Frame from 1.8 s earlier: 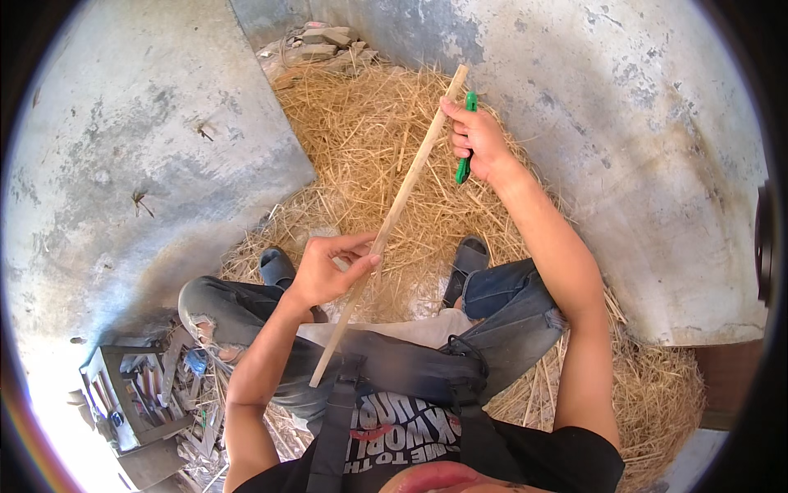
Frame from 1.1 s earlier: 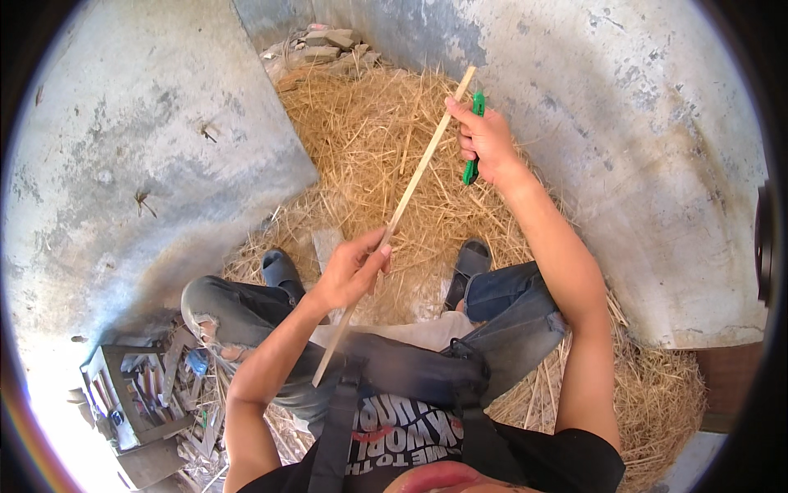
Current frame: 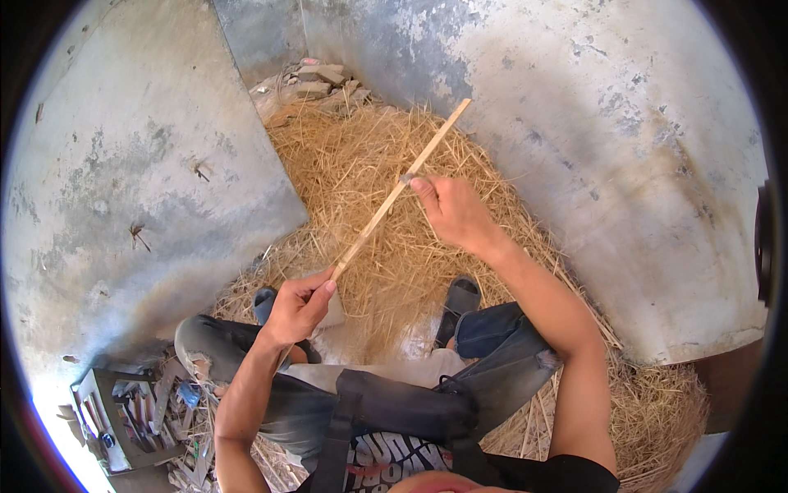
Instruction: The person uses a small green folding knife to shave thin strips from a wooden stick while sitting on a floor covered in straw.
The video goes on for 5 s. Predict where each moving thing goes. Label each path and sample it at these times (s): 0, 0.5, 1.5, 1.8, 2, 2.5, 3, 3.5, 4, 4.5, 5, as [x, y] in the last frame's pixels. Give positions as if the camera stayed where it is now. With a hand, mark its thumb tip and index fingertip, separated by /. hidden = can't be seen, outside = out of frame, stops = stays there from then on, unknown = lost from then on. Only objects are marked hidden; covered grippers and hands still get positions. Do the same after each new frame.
long thin wooden stick: [364, 235] [368, 228] [332, 225] [353, 232] [362, 230] [332, 227] [394, 238] [396, 258] [384, 238] [333, 250] [338, 275]
small green knife: [425, 190] [438, 156] [393, 270] [417, 210] [391, 227] [427, 214] [443, 201] [458, 205] [452, 191] [371, 231] [431, 182]
left hand: [332, 284]/[343, 272] [340, 273]/[352, 260] [321, 261]/[333, 244] [345, 268]/[348, 244] [353, 272]/[352, 248] [317, 244]/[339, 240] [369, 378]/[385, 346] [484, 442]/[503, 444] [382, 265]/[386, 232] [326, 270]/[339, 255] [328, 297]/[343, 283]
right hand: [412, 181]/[425, 207] [423, 155]/[425, 182] [387, 257]/[407, 271] [378, 210]/[387, 216] [360, 244]/[374, 247] [382, 217]/[388, 210] [409, 172]/[413, 196] [434, 167]/[433, 192] [431, 150]/[424, 176] [352, 231]/[378, 245] [408, 163]/[425, 187]

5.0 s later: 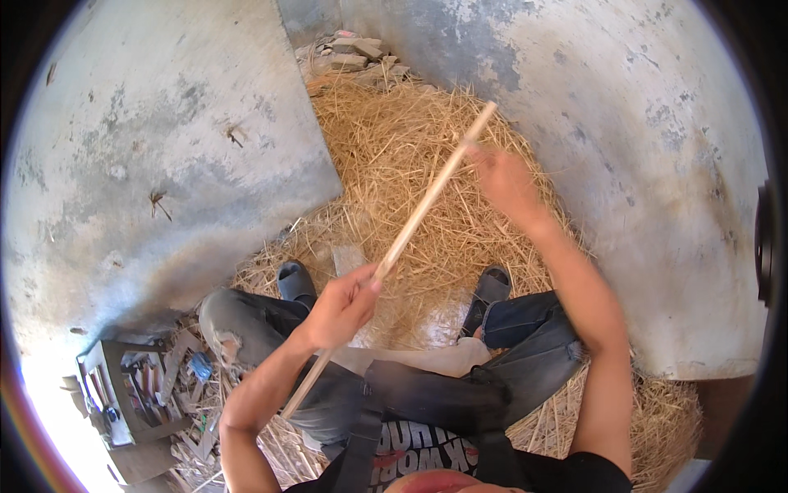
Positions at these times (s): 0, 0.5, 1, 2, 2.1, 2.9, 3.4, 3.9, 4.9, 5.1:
long thin wooden stick: [389, 260] [375, 247] [40, 301] [406, 216] [403, 212] [392, 247] [401, 248] [396, 238] [401, 229] [402, 228]
small green knife: [490, 170] [544, 147] [518, 145] [473, 172] [468, 177] [584, 145] [501, 136] [470, 172] [478, 147] [464, 171]
left hand: [378, 283]/[392, 268] [360, 279]/[371, 257] [77, 267]/[78, 265] [401, 235]/[419, 241] [399, 232]/[416, 238] [364, 278]/[379, 302] [381, 284]/[391, 260] [374, 277]/[384, 251] [380, 273]/[389, 245] [380, 269]/[390, 241]
right hand: [471, 148]/[482, 175] [525, 124]/[529, 131] [496, 123]/[505, 149] [452, 163]/[451, 186] [446, 170]/[447, 192] [571, 112]/[570, 120] [500, 127]/[499, 151] [477, 155]/[468, 171] [473, 146]/[470, 174] [470, 153]/[458, 167]

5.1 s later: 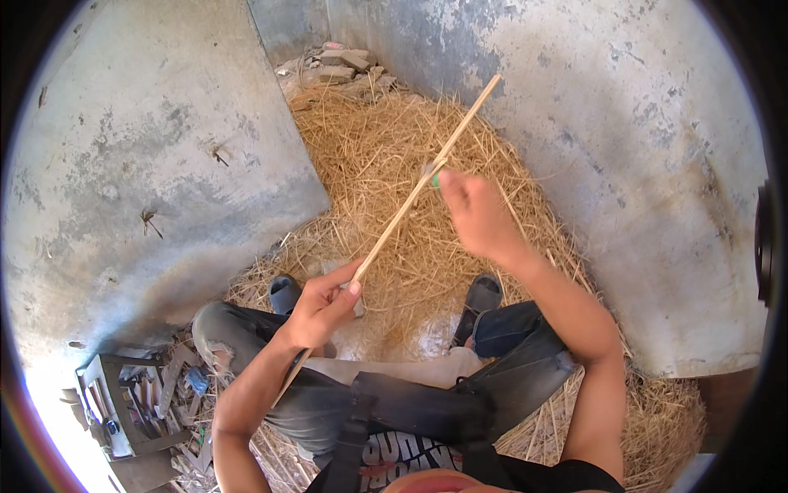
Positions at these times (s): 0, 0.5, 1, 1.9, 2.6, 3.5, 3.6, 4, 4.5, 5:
long thin wooden stick: [379, 243] [378, 238] [378, 236] [397, 261] [350, 286] [345, 299] [342, 301] [350, 307] [342, 313] [349, 311]
small green knife: [440, 184] [398, 235] [401, 223] [490, 174] [429, 204] [410, 222] [399, 239] [465, 176] [431, 203] [515, 156]
left hand: [358, 284]/[369, 256] [363, 267]/[375, 242] [369, 263]/[378, 235] [388, 280]/[404, 266] [370, 250]/[389, 242] [359, 272]/[378, 254] [357, 275]/[375, 258] [359, 299]/[369, 268] [362, 293]/[363, 261] [361, 299]/[373, 274]
right hand: [443, 165]/[435, 179] [402, 208]/[402, 207] [396, 227]/[390, 229] [473, 135]/[461, 152] [426, 199]/[425, 227] [403, 224]/[425, 223] [396, 233]/[418, 227] [457, 175]/[464, 195] [406, 220]/[430, 224] [490, 136]/[496, 158]

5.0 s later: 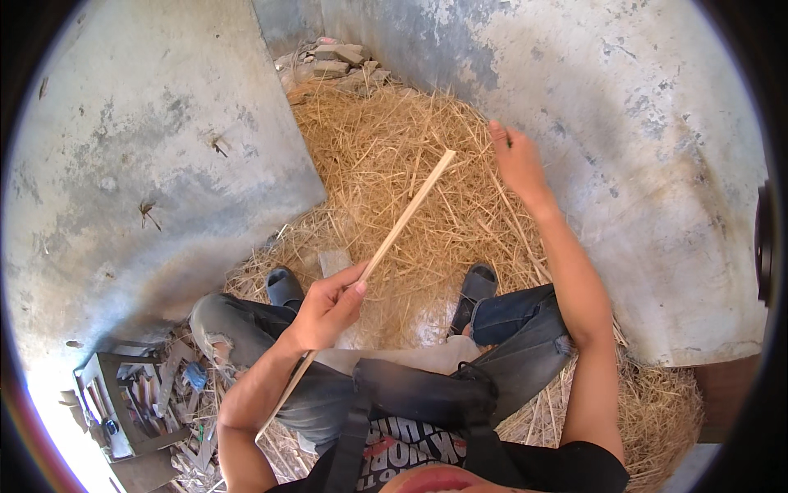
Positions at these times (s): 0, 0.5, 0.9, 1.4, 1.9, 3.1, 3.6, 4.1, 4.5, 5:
long thin wooden stick: [350, 297] [349, 292] [349, 290] [351, 285] [351, 286] [348, 285] [350, 279] [346, 278] [346, 282] [353, 275]
small green knife: [508, 145] [452, 173] [435, 189] [418, 209] [385, 263] [391, 239] [434, 179] [405, 214] [435, 159] [388, 242]
left hand: [361, 284]/[372, 260] [361, 277]/[372, 254] [368, 279]/[371, 250] [372, 270]/[373, 240] [372, 273]/[374, 243] [367, 269]/[375, 246] [357, 255]/[380, 245] [354, 256]/[380, 250] [355, 256]/[379, 250] [358, 249]/[382, 243]
right hand: [483, 126]/[489, 148] [455, 162]/[451, 180] [435, 183]/[431, 195] [416, 214]/[407, 213] [393, 240]/[386, 239] [401, 223]/[391, 222] [429, 175]/[424, 195] [412, 194]/[411, 208] [435, 154]/[424, 164] [399, 221]/[397, 222]

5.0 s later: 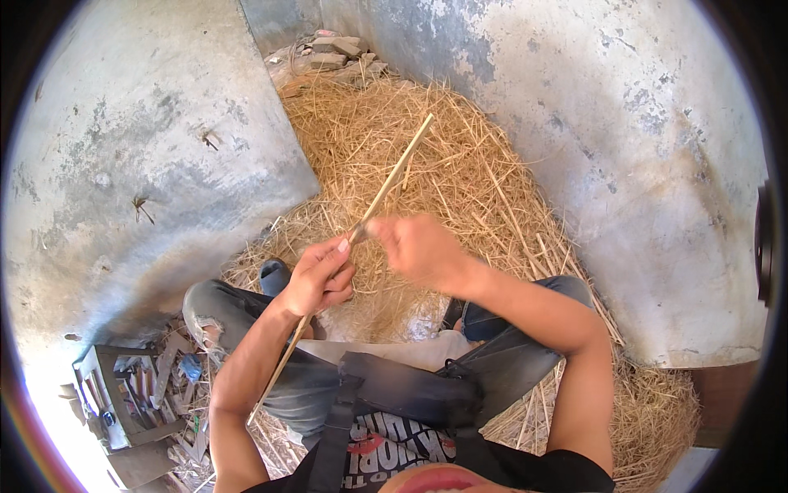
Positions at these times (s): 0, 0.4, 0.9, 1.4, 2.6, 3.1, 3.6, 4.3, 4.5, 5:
long thin wooden stick: [336, 266] [331, 273] [351, 275] [364, 266] [376, 233] [369, 216] [369, 213] [369, 220] [367, 230] [369, 221]
small green knife: [372, 233] [362, 248] [427, 208] [456, 179] [456, 149] [382, 219] [420, 157] [411, 186] [378, 236] [421, 160]
left hand: [340, 240]/[367, 234] [336, 248]/[365, 239] [365, 269]/[368, 238] [297, 244]/[304, 236] [351, 279]/[357, 245] [347, 270]/[351, 237] [349, 266]/[352, 235] [352, 265]/[358, 239] stops
right hand: [381, 212]/[382, 213] [367, 235]/[371, 242] [394, 183]/[416, 208] [433, 142]/[453, 171] [442, 141]/[456, 191] [391, 194]/[402, 215] [401, 167]/[414, 197] [395, 188]/[409, 209] [376, 218]/[390, 229] [407, 169]/[415, 196]

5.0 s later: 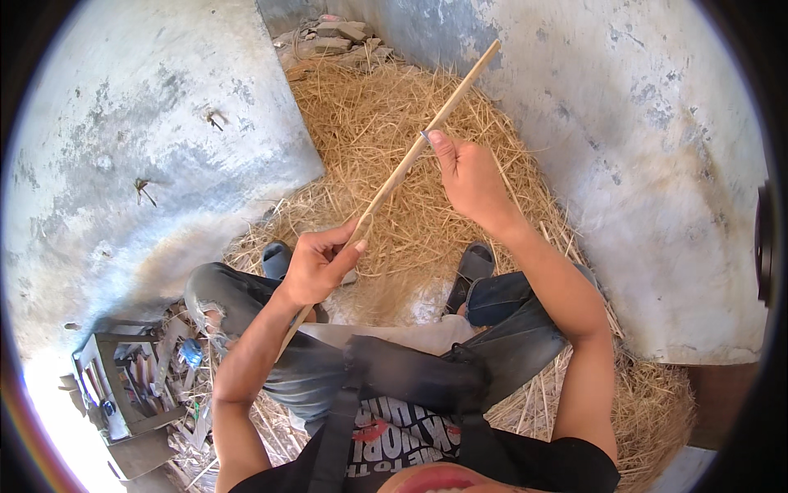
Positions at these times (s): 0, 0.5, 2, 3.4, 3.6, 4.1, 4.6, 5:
long thin wooden stick: [378, 201] [385, 194] [397, 195] [388, 204] [390, 202] [389, 200] [399, 207] [388, 199]
small green knife: [432, 142] [371, 237] [499, 126] [462, 136] [467, 125] [483, 106] [519, 113] [470, 116]
right hand: [419, 150]/[425, 178] [372, 222]/[384, 238] [482, 145]/[473, 87] [473, 111]/[485, 157] [463, 113]/[476, 159] [481, 95]/[490, 145] [505, 78]/[511, 130] [459, 106]/[470, 155]

